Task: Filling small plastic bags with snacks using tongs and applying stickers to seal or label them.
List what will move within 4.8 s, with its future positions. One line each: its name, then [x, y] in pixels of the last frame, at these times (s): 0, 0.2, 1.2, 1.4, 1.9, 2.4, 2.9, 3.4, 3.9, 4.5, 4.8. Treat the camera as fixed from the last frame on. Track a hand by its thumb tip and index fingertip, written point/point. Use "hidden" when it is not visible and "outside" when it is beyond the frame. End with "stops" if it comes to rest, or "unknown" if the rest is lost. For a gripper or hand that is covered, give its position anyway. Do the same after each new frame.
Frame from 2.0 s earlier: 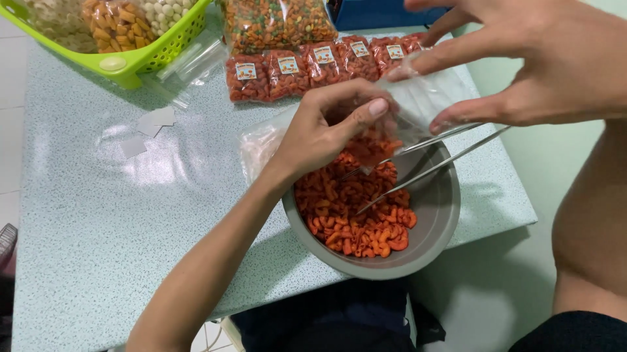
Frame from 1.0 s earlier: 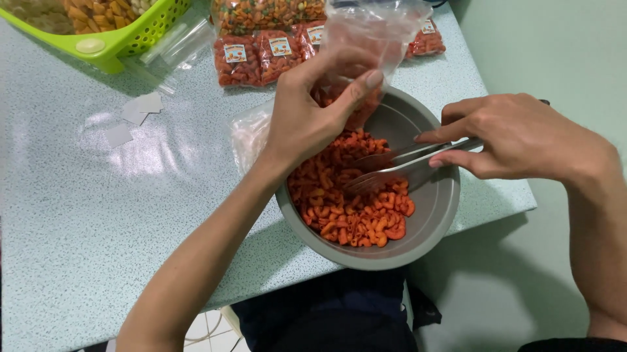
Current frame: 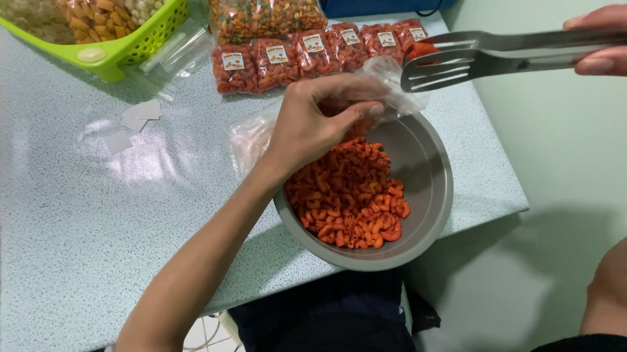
small clear plastic snack bag: [380, 98] [376, 103] [371, 116] [370, 111] [364, 109] [357, 102] [355, 108] [359, 116] [362, 120] [362, 128] [355, 121]
metal tongs: [534, 53] [526, 58] [509, 73] [497, 100] [475, 153] [444, 147] [451, 144] [548, 94] [515, 90] [494, 89] [540, 113]
left hand: [380, 110]/[385, 91] [378, 108]/[384, 88] [383, 124]/[390, 87] [382, 106]/[394, 68] [380, 107]/[386, 96] [366, 75]/[385, 60] [358, 104]/[386, 79] [376, 96]/[389, 61] [366, 107]/[378, 69] [358, 95]/[374, 76] [355, 87]/[363, 77]
right hand: [577, 70]/[564, 26] [573, 72]/[556, 31] [535, 82]/[520, 43] unknown

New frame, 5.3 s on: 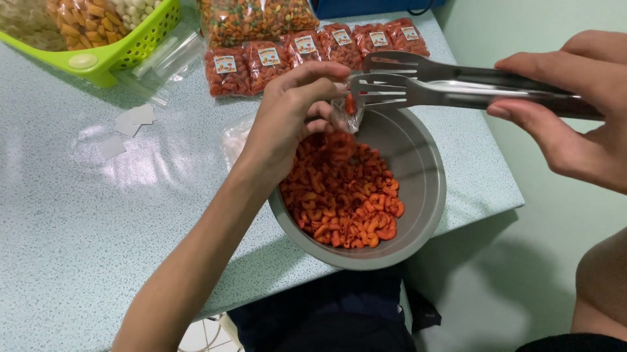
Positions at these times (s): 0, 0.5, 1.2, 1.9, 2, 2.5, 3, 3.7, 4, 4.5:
small clear plastic snack bag: [345, 119] [342, 116] [337, 118] [357, 130] [357, 135] [349, 123] [385, 100] [401, 142] [371, 74] [361, 73]
metal tongs: [482, 88] [481, 82] [444, 160] [452, 159] [452, 159] [452, 159] [452, 159] [452, 159] [452, 159] [446, 141]
left hand: [344, 91]/[351, 77] [333, 110]/[344, 80] [338, 95]/[341, 71] [373, 104]/[362, 106] [370, 95]/[367, 104] [349, 72]/[358, 78] [388, 154]/[394, 90] [384, 145]/[393, 152] [361, 86]/[381, 87] [350, 75]/[365, 66]
right hand: [497, 104]/[504, 68] [498, 104]/[510, 61] [420, 175]/[423, 136] [372, 107]/[383, 117] [366, 110]/[382, 102] [399, 105]/[374, 115] [467, 60]/[436, 94] [447, 136]/[415, 105] [449, 179]/[436, 119] [421, 162]/[421, 134]

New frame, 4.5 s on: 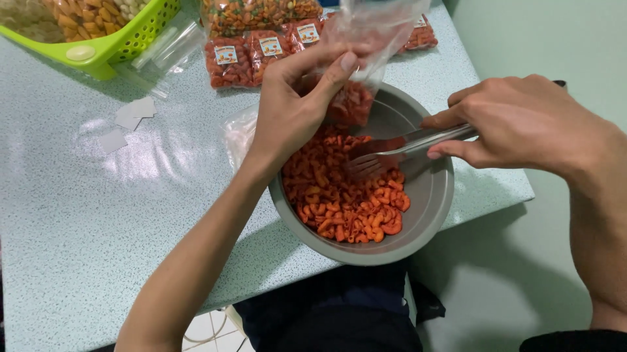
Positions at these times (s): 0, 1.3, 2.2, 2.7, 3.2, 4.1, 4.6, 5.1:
small clear plastic snack bag: [364, 61] [376, 108] [377, 128] [368, 141] [366, 129] [357, 99] [362, 115] [363, 129]
metal tongs: [453, 132] hidden [555, 69] [523, 80] [501, 103] [462, 143] [555, 68] [514, 60]
left hand: [353, 63]/[368, 53] [374, 105]/[383, 95] [381, 117]/[393, 114] [384, 133]/[397, 117] [378, 123]/[397, 102] [364, 84]/[372, 85] [375, 109]/[386, 105] [381, 132]/[391, 96]

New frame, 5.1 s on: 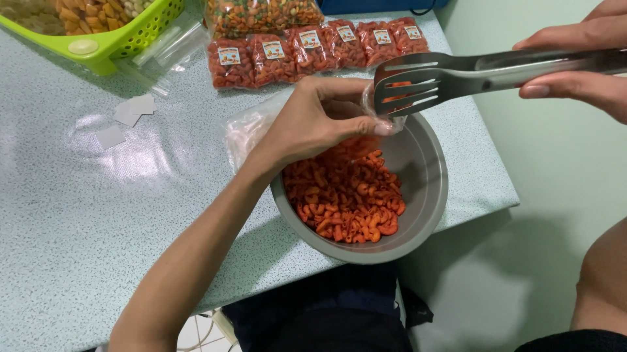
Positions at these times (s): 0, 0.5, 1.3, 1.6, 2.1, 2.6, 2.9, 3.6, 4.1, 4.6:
small clear plastic snack bag: [370, 129] [367, 126] [368, 120] [360, 110] [379, 107] [403, 87] [410, 81] [400, 90] [408, 110] [395, 78]
metal tongs: [509, 70] [506, 71] [529, 73] [525, 133] [451, 148] stops
left hand: [387, 132]/[397, 99] [386, 128]/[395, 91] [385, 125]/[395, 90] [374, 99]/[387, 80] [387, 84]/[411, 76] [394, 154]/[389, 91] [396, 146]/[391, 102] [376, 134]/[387, 93] [366, 139]/[391, 107] [371, 125]/[379, 85]
right hand: [524, 87]/[519, 47] [521, 86]/[518, 50] [551, 98]/[560, 72] [520, 151]/[517, 107] [385, 166]/[386, 106] [397, 102]/[394, 94] [390, 127]/[406, 80] [423, 131]/[449, 50] [455, 81]/[460, 80] [477, 105]/[475, 65]

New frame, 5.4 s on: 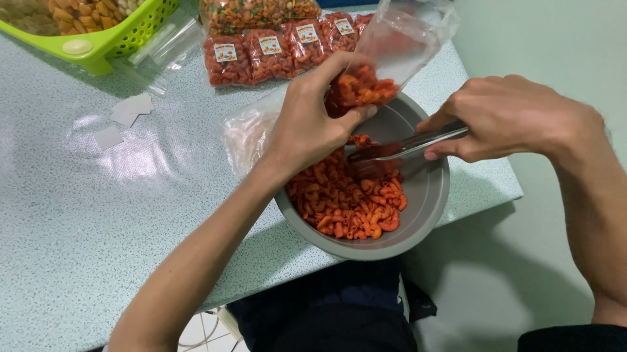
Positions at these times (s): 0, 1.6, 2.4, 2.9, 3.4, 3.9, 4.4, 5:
small clear plastic snack bag: [390, 57] [385, 64] [402, 65] [415, 63] [413, 78] [403, 101] [404, 106] [369, 49]
metal tongs: [446, 135] [565, 88] [458, 159] [458, 159] [458, 159] [458, 159] [458, 159] [444, 138]
left hand: [373, 110]/[371, 68] [374, 123]/[372, 76] [393, 121]/[390, 94] [392, 130]/[388, 85] [398, 160]/[387, 92] [380, 146]/[392, 111] [379, 153]/[385, 122] [369, 104]/[362, 68]
right hand: [429, 158]/[420, 135] [603, 120]/[591, 69] [401, 91]/[403, 75] [426, 60]/[427, 65] [401, 68]/[407, 75] [449, 74]/[453, 73] [477, 75]/[461, 56] [442, 161]/[432, 126]

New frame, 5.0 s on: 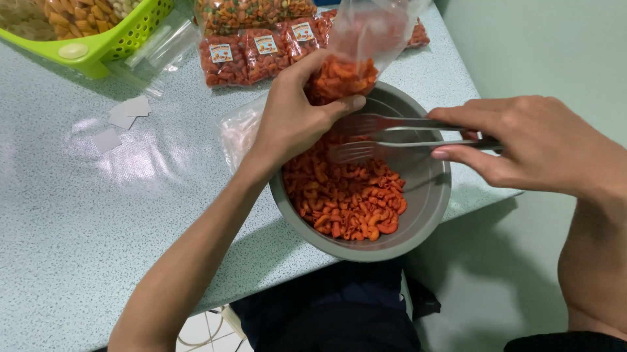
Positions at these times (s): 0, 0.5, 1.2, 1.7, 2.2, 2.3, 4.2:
metal tongs: [441, 135] [457, 151] [459, 133] [448, 151] [422, 156] [427, 159] [535, 143]
right hand: [439, 158]/[429, 123] [439, 166]/[435, 133] [448, 154]/[441, 117] [434, 162]/[415, 134] [410, 171]/[390, 143] [414, 169]/[391, 145] [563, 164]/[534, 116]

